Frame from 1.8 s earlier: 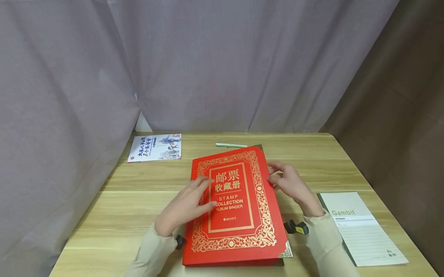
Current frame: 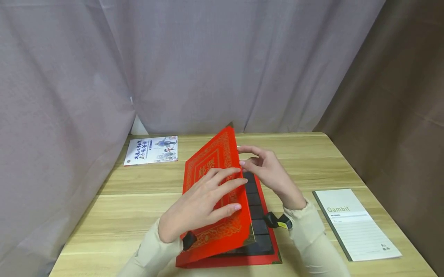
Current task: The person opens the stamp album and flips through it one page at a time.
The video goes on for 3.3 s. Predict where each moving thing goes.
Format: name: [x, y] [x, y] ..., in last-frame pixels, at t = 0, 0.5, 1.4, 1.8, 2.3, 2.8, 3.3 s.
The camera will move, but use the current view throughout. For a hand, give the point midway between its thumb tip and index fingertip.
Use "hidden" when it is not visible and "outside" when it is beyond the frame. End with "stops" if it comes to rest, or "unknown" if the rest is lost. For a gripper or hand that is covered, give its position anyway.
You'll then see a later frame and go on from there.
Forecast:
red stamp album binder: [215, 196] [210, 195] [205, 194] [207, 200] [206, 207] [204, 208] [197, 210]
left hand: [251, 194] [248, 198] [236, 197] [224, 195] [210, 197] [202, 206] [178, 208]
right hand: [245, 157] [240, 158] [246, 167] [246, 174] [250, 178] [254, 181] [252, 182]

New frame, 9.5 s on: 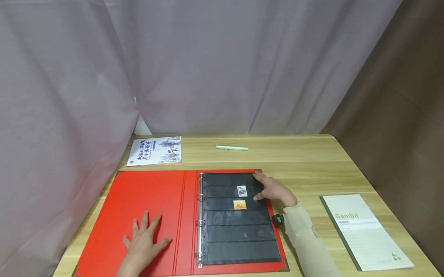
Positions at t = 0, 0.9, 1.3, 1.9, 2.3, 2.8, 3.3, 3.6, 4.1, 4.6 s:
right hand: [261, 186] [259, 186] [259, 184] [263, 178] [267, 179] [269, 189] [271, 193] [272, 195] [273, 193] [273, 188]

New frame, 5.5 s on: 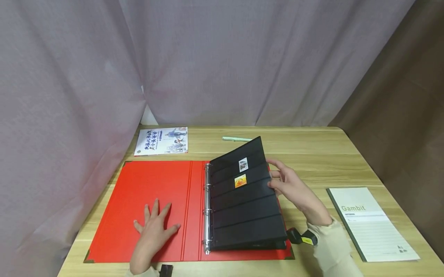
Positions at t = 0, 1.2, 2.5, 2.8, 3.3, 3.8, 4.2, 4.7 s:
black album page with white and orange stamps: [243, 196] [234, 191] [222, 192] [218, 191] [213, 195] [208, 194] [202, 193] [190, 194]
right hand: [274, 170] [250, 158] [228, 156] [225, 156] [216, 158] [213, 158] [219, 159] [242, 162]

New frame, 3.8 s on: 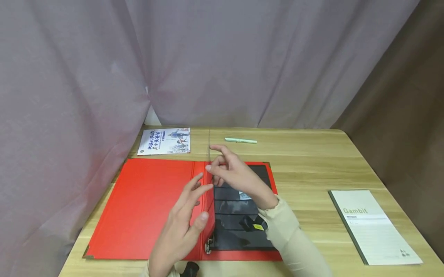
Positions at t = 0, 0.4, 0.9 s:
black album page with white and orange stamps: [210, 192] [203, 192] [191, 192]
left hand: [218, 197] [214, 199] [192, 199]
right hand: [215, 157] [221, 159] [244, 162]

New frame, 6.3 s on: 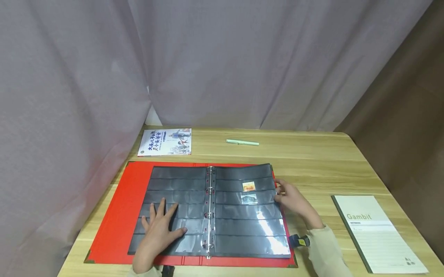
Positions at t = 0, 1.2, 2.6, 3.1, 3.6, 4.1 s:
black album page with orange and blue stamps: [247, 210] [250, 205] [247, 200] [246, 197] [243, 195] [237, 194]
right hand: [281, 187] [284, 185] [277, 173] [273, 169] [266, 164] [255, 161]

